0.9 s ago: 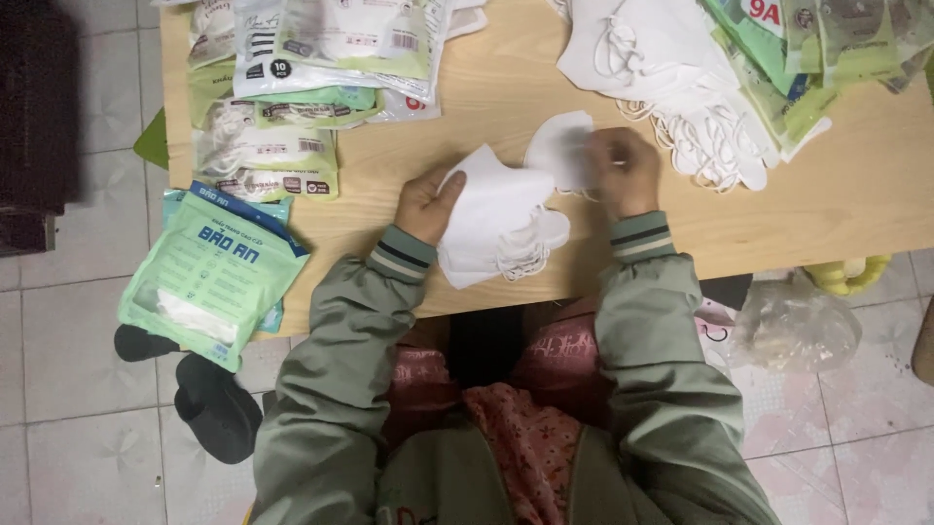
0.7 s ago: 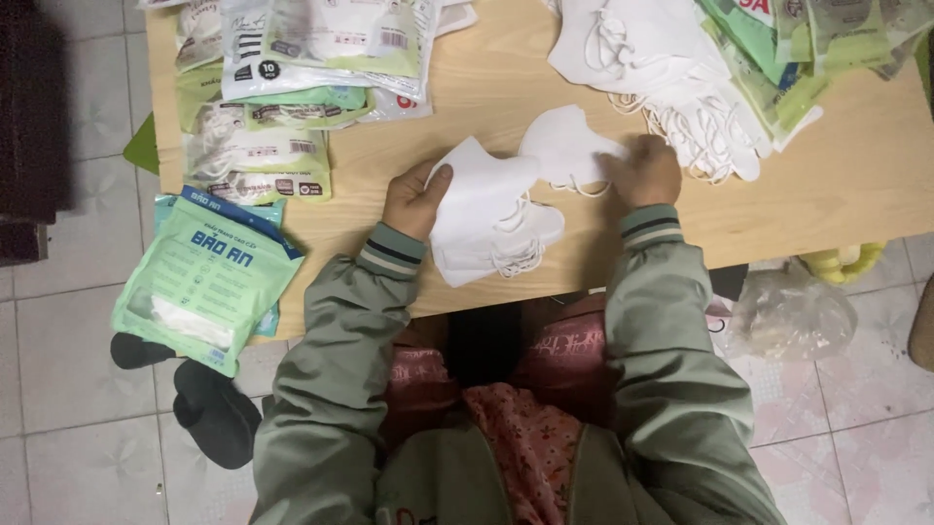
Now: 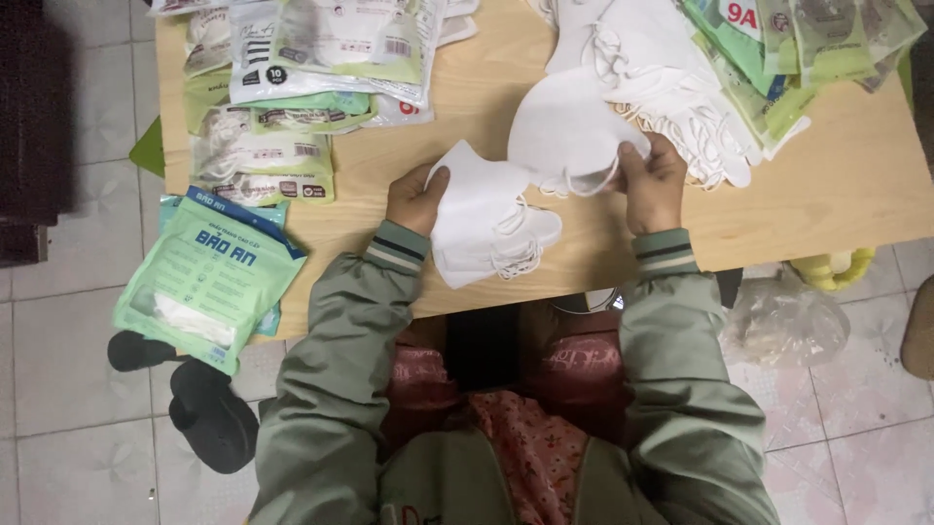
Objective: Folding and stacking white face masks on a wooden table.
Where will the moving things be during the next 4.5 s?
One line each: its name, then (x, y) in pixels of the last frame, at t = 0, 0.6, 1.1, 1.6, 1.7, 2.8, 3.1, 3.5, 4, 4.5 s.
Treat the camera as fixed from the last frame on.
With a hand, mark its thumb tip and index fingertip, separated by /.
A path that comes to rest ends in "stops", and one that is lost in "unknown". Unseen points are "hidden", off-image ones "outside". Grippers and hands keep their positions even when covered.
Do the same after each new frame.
stack of folded white masks: (474, 193) (463, 197) (471, 194) (475, 202) (474, 201) (441, 160) (441, 167) (470, 193) (474, 201) (463, 192)
small pile of white masks: (496, 249) (496, 249) (496, 249) (496, 249) (496, 249) (483, 240) (507, 220) (587, 172) stops
white face mask: (572, 130) (494, 182) (476, 179) (478, 195) (477, 195) hidden hidden hidden hidden hidden
white face mask: hidden (549, 140) (552, 149) (559, 142) (571, 124) (444, 152) (444, 161) (471, 190) (476, 198) hidden
white face mask: hidden hidden hidden hidden hidden hidden hidden hidden (600, 144) (515, 200)
left hand: (438, 165)/(442, 162) (433, 155)/(445, 156) (423, 159)/(432, 152) (433, 169)/(439, 167) (433, 168)/(438, 166) (390, 151)/(395, 141) (393, 156)/(399, 145) (433, 167)/(436, 157) (447, 175)/(448, 164) (452, 176)/(457, 172)
right hand: (628, 145)/(629, 139) (548, 176)/(546, 175) (587, 163)/(599, 151) (591, 157)/(602, 146) (610, 142)/(616, 132) (493, 238)/(513, 180) (519, 222)/(537, 183) (609, 182)/(630, 151) (642, 144)/(643, 138) (551, 193)/(548, 181)

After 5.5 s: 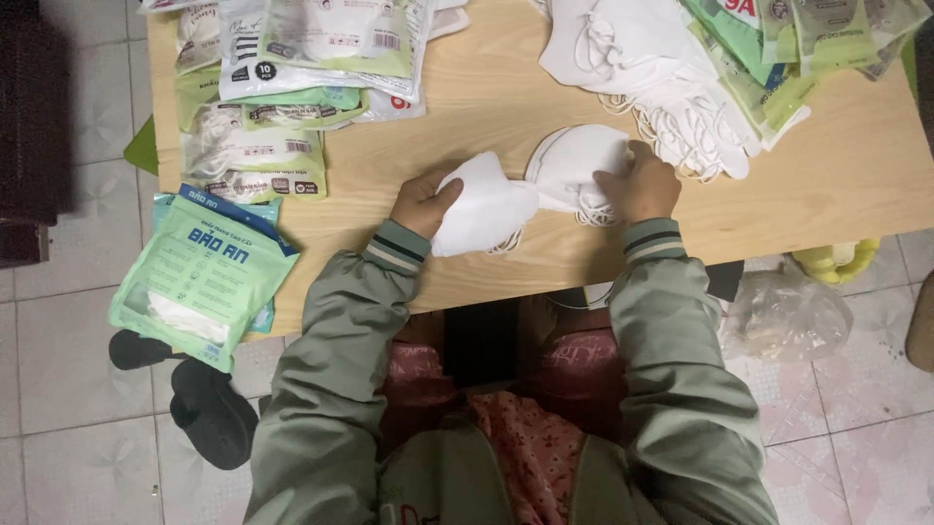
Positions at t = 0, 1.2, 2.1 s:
stack of folded white masks: (479, 207) (462, 198) (480, 202)
white face mask: (587, 163) (532, 191) (485, 196)
right hand: (601, 175)/(632, 148) (555, 193)/(564, 185) (596, 167)/(626, 146)

